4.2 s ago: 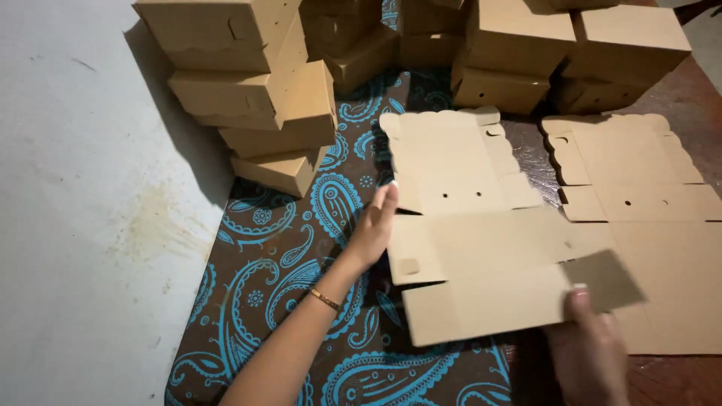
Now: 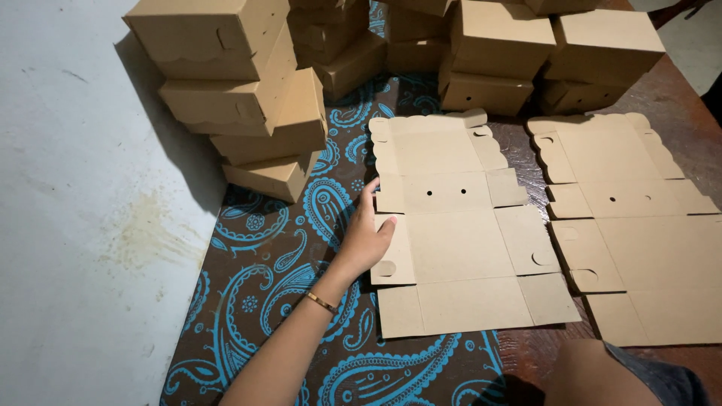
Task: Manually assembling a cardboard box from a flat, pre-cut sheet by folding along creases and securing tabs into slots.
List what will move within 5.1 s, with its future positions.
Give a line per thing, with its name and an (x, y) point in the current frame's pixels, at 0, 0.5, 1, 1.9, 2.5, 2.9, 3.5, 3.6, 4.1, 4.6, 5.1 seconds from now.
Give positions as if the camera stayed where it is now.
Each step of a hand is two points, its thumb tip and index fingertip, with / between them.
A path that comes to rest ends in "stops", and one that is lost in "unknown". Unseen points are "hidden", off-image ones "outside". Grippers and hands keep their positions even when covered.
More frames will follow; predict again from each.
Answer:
pre-cut cardboard box sheet: (453, 220) (453, 220) (451, 217) (439, 214) (435, 214) (434, 213) (433, 214) (434, 213) (433, 211) stops
left hand: (393, 222)/(380, 178) (394, 221)/(380, 177) (391, 220)/(367, 173) (370, 206)/(358, 164) (450, 336)/(453, 243) (450, 335)/(454, 245) (450, 326)/(456, 263) (456, 312)/(453, 264) (397, 245)/(389, 222) (427, 264)/(423, 233) (382, 210)/(393, 202)

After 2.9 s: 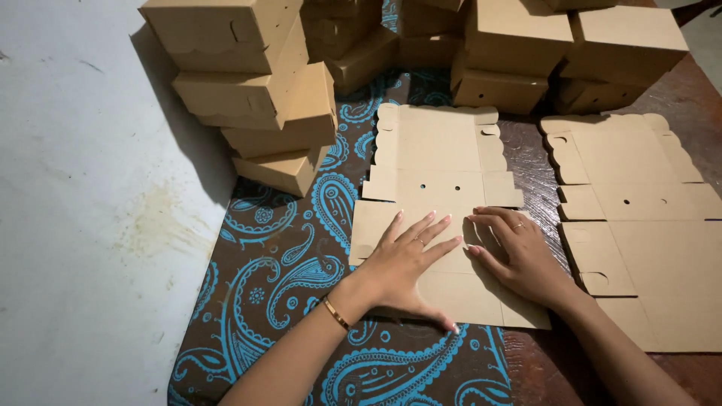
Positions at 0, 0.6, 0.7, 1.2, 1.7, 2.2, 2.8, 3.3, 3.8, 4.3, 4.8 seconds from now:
pre-cut cardboard box sheet: (442, 210) (441, 210) (442, 209) (442, 208) (441, 206) (443, 203) (465, 190) (460, 192) (445, 198) (448, 194) (470, 187)
left hand: (454, 332)/(461, 242) (455, 323)/(463, 261) (461, 309)/(460, 262) (404, 240)/(396, 218) (433, 260)/(430, 229) (389, 205)/(401, 197) (396, 203)/(360, 221) (391, 192)/(378, 196) (385, 213)/(371, 159) (379, 185)/(354, 211) (395, 200)/(378, 195)
right hand: (472, 250)/(471, 219) (471, 322)/(461, 225) (484, 328)/(459, 237) (501, 245)/(506, 242) (470, 288)/(457, 245) (520, 239)/(508, 221) (541, 195)/(555, 193) (525, 203)/(541, 200) (482, 252)/(493, 191) (531, 222)/(519, 202) (556, 195)/(553, 186)

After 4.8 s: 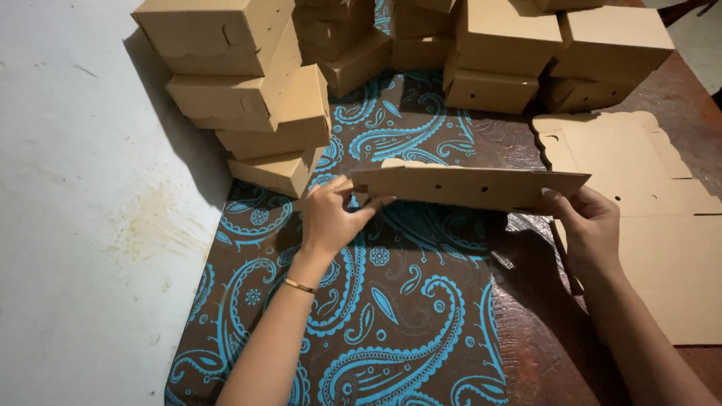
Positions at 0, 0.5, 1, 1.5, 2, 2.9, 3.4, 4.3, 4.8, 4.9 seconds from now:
pre-cut cardboard box sheet: (463, 186) (460, 178) (450, 183) (447, 188) (443, 188) (431, 192) (433, 196) (446, 198) stops
left hand: (388, 201)/(372, 195) (378, 186)/(342, 206) (390, 202)/(366, 170) (400, 226)/(371, 161) (399, 221)/(370, 170) (408, 223)/(392, 174) (370, 223)/(400, 212) (416, 251)/(422, 236) (458, 278)/(439, 187) (454, 275)/(445, 210)
right hand: (548, 193)/(544, 184) (553, 191)/(544, 199) (518, 202)/(544, 172) (490, 234)/(527, 167) (513, 201)/(519, 178) (511, 212)/(521, 209) (530, 233)/(516, 233) (478, 263)/(457, 223) (469, 268)/(444, 258) (464, 266)/(442, 258)

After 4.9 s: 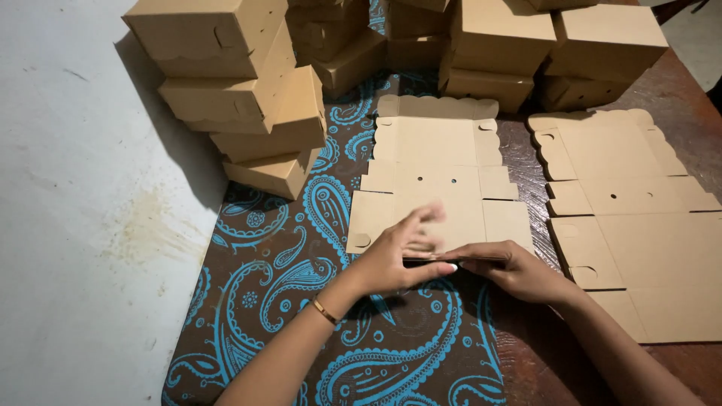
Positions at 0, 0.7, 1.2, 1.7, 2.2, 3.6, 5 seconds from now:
pre-cut cardboard box sheet: (440, 198) (439, 203) (438, 209) stops
left hand: (450, 276)/(440, 210) (424, 246)/(420, 217) (429, 287)/(422, 268) (429, 282)/(394, 196) (416, 279)/(393, 188) (441, 320)/(435, 222) (439, 275)/(420, 210)
right hand: (460, 266)/(438, 258) (470, 252)/(468, 221) (463, 288)/(461, 276) (463, 286)/(476, 206) (472, 284)/(471, 213) (442, 326)/(435, 235) (452, 274)/(458, 213)

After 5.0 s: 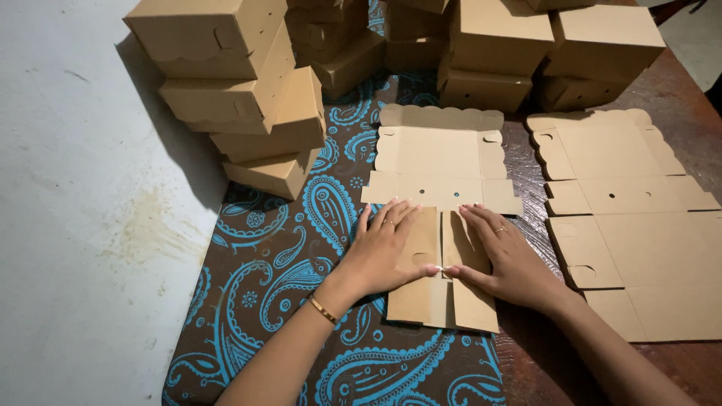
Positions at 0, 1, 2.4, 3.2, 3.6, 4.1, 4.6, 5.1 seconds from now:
pre-cut cardboard box sheet: (440, 213) (443, 245) (443, 244) (443, 244) (443, 244) (443, 240) (442, 234) (438, 220)
left hand: (438, 274)/(419, 210) (424, 249)/(393, 193) (426, 252)/(421, 242) (437, 320)/(435, 244) (438, 298)/(432, 245) (442, 310)/(435, 240) (443, 292)/(432, 235) (415, 229)/(414, 220)
right hand: (451, 273)/(457, 213) (459, 256)/(487, 196) (456, 263)/(457, 247) (460, 330)/(449, 249) (459, 322)/(446, 253) (460, 289)/(454, 247) (461, 318)/(446, 250) (465, 289)/(464, 233)

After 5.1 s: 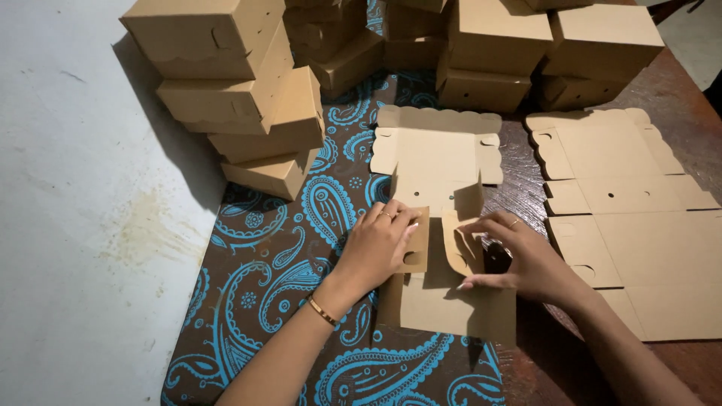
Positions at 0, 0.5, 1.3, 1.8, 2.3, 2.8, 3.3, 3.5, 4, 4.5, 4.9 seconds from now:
pre-cut cardboard box sheet: (438, 221) (425, 210) (424, 205) (425, 206) (419, 198) (416, 190) (424, 200) (424, 199) stops
left hand: (415, 230)/(413, 221) (410, 217)/(409, 214) (446, 274)/(430, 228) (439, 275)/(432, 226) (440, 317)/(431, 237) (435, 265)/(440, 250) (426, 265)/(420, 245) (426, 263)/(419, 227) (422, 242)/(424, 224) (419, 240)/(429, 225) (432, 286)/(434, 216)
right hand: (464, 290)/(464, 234) (475, 261)/(486, 245) (471, 334)/(460, 271) (486, 312)/(456, 280) (477, 300)/(466, 269) (478, 252)/(477, 248) (478, 247)/(477, 240) (471, 250)/(470, 222) (485, 235)/(467, 217) (466, 277)/(449, 225) (481, 267)/(454, 226)

